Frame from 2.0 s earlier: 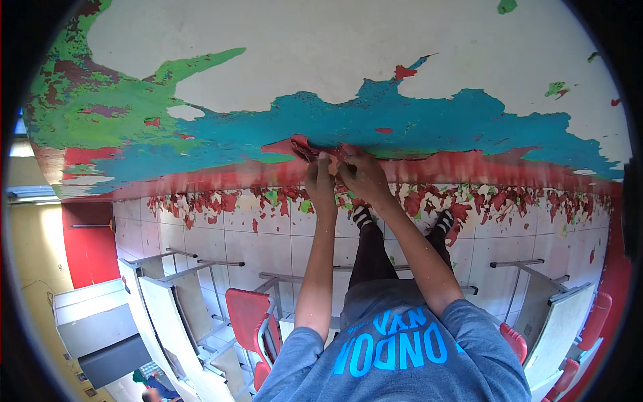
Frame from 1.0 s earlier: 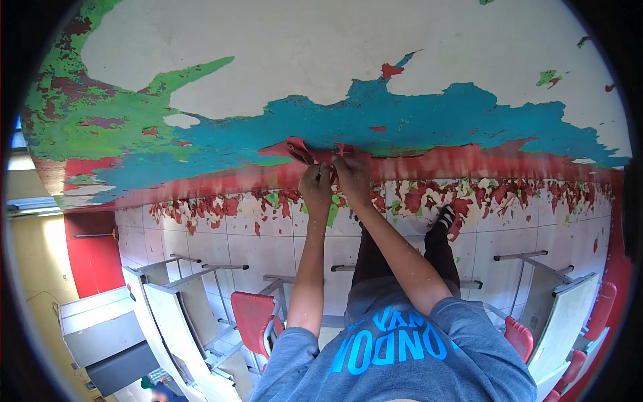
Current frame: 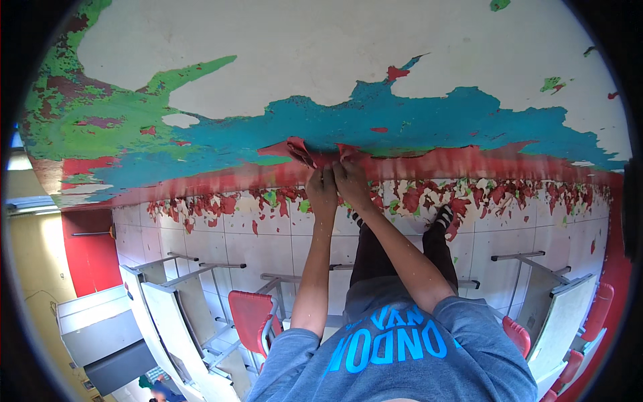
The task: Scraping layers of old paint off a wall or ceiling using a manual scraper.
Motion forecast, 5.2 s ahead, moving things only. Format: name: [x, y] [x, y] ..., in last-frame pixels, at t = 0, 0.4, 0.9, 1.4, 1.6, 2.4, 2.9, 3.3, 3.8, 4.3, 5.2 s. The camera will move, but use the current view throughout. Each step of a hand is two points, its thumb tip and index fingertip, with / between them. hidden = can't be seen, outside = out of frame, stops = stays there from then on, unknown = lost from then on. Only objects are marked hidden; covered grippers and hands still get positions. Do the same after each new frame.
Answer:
long red paint strip: [332, 160] [327, 164] [333, 157] [342, 172] [345, 170] [396, 190] [385, 217] [379, 223] [395, 190] hidden hidden
left hand: [327, 170]/[329, 172] [327, 177]/[329, 182] [323, 158]/[317, 169] [339, 187]/[335, 191] [333, 170]/[338, 172] [404, 213]/[413, 214] [370, 158]/[373, 163] [359, 170]/[362, 184] [360, 179]/[357, 189] [356, 178]/[361, 190] [346, 162]/[347, 168]
right hand: [334, 170]/[336, 170] [332, 165]/[333, 174] [329, 160]/[328, 170] [340, 179]/[344, 185] [346, 181]/[352, 188] [417, 233]/[423, 234] [389, 259]/[395, 259] [381, 239]/[389, 234] [410, 195]/[415, 187] [360, 161]/[359, 159] [361, 161]/[358, 169]

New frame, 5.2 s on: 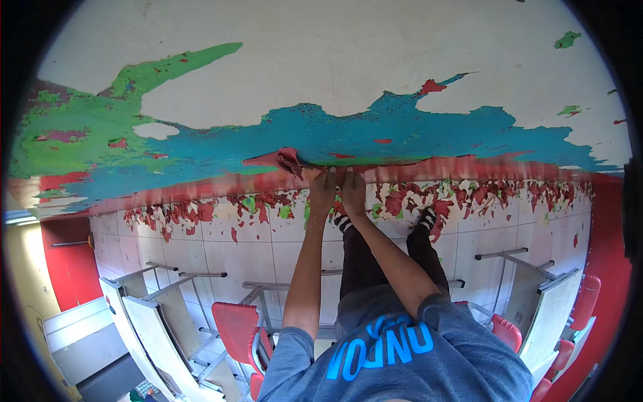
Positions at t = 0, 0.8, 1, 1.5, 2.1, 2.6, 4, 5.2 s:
short red paint strip: [339, 176] [397, 255] [399, 259] hidden hidden hidden hidden hidden
wide crumpled red paint flap: [286, 160] [286, 160] [286, 160] [286, 158] [291, 151] [292, 154] [282, 166] [279, 176]
left hand: [334, 170]/[334, 176] [373, 224]/[370, 223] [343, 187]/[341, 187] [288, 168]/[282, 176] [289, 154]/[282, 151] [293, 155]/[287, 155] [276, 185]/[277, 180] [263, 186]/[274, 197]
right hand: [349, 168]/[346, 177] [390, 251]/[391, 244] [383, 215]/[390, 211] [310, 172]/[316, 168] [297, 160]/[302, 157] [299, 161]/[303, 157] [298, 168]/[300, 175] [288, 180]/[292, 188]

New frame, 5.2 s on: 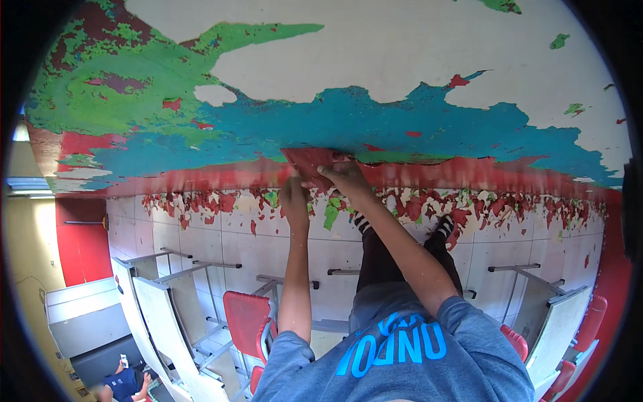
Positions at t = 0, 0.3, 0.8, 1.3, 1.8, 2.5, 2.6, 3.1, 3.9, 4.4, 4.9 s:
wide crumpled red paint flap: [311, 164] [311, 163] [336, 173] [346, 180] [331, 177] [338, 178] [340, 175] [347, 181] [444, 250] hidden hidden
left hand: [295, 172]/[305, 183] [285, 151]/[294, 164] [330, 187]/[335, 191] [331, 175]/[335, 187] [338, 198]/[338, 201] [329, 173]/[335, 182] [333, 181]/[340, 189] [332, 169]/[336, 177] [392, 223]/[397, 224] [353, 166]/[364, 167] [364, 163]/[370, 166]
right hand: [319, 168]/[322, 176] [320, 164]/[328, 178] [343, 180]/[352, 186] [352, 192]/[365, 189] [334, 166]/[339, 180] [341, 177]/[347, 189] [346, 185]/[349, 192] [352, 200]/[353, 205] [448, 260]/[449, 261] [387, 187]/[399, 187] [392, 192]/[393, 189]

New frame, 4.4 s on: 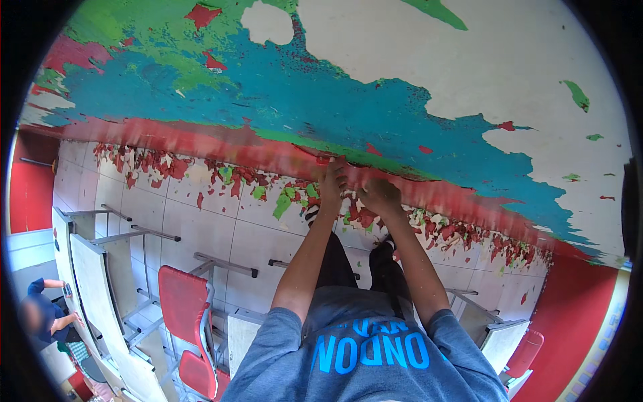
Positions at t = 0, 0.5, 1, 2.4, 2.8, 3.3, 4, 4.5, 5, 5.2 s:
small red paint flake: [325, 159] [328, 161] [342, 166] [337, 165] [336, 165] [336, 166] [334, 174] [334, 168] [334, 174] [335, 174]
left hand: [332, 161]/[341, 165] [348, 161]/[352, 165] [349, 161]/[343, 159] [344, 160]/[339, 159] [341, 160]/[339, 161] [334, 163]/[336, 168] [336, 180]/[338, 189] [326, 162]/[330, 167] [325, 170]/[329, 177] [327, 162]/[329, 173]
right hand: [361, 190]/[373, 193] [367, 197]/[368, 194] [370, 201]/[367, 193] [375, 211]/[375, 206] [378, 213]/[375, 209] [360, 201]/[357, 198] [345, 174]/[342, 176] [339, 163]/[340, 167] [342, 178]/[343, 185] [342, 174]/[342, 179]

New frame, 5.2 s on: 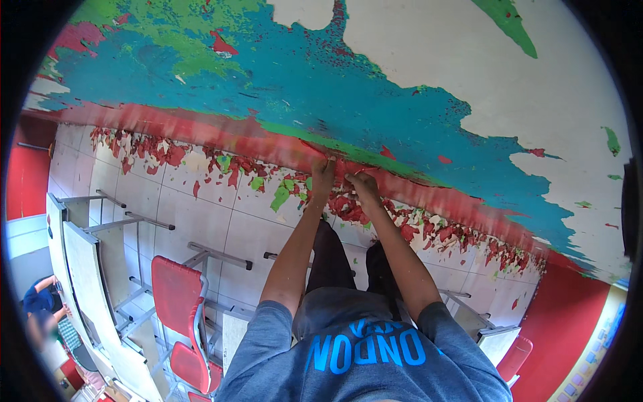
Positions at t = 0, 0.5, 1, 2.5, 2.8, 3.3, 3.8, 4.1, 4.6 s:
small red paint flake: [340, 171] [348, 199] hidden hidden hidden hidden hidden hidden hidden
left hand: [333, 158]/[334, 170] [349, 202]/[351, 208] [351, 167]/[353, 175] [369, 181]/[371, 185] [370, 177]/[372, 186] [371, 207]/[377, 210] [384, 176]/[384, 182] [384, 184]/[385, 190] [382, 182]/[382, 190]
right hand: [347, 172]/[347, 177] [351, 198]/[357, 202] [356, 165]/[355, 173] [375, 178]/[377, 189] [377, 187]/[378, 197] [386, 220]/[385, 225] [389, 193]/[389, 188] [388, 175]/[385, 178] [388, 186]/[384, 189]

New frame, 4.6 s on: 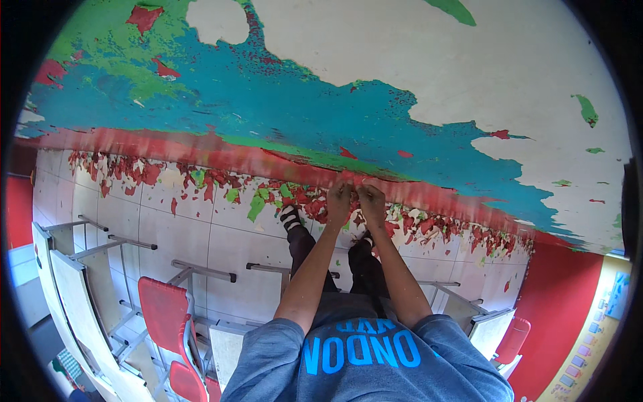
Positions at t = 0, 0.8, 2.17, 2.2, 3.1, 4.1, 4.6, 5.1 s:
left hand: [351, 183]/[352, 191] [351, 188]/[354, 194] [360, 190]/[364, 193] [360, 187]/[363, 190] [358, 220]/[358, 220] [374, 188]/[375, 197] [363, 199]/[359, 201] [363, 210]/[362, 211]
right hand: [358, 186]/[355, 189] [361, 190]/[364, 201] [373, 191]/[374, 198] [374, 194]/[375, 201] [376, 186]/[374, 189] [381, 183]/[379, 188] [370, 197]/[366, 201] [368, 183]/[364, 183]

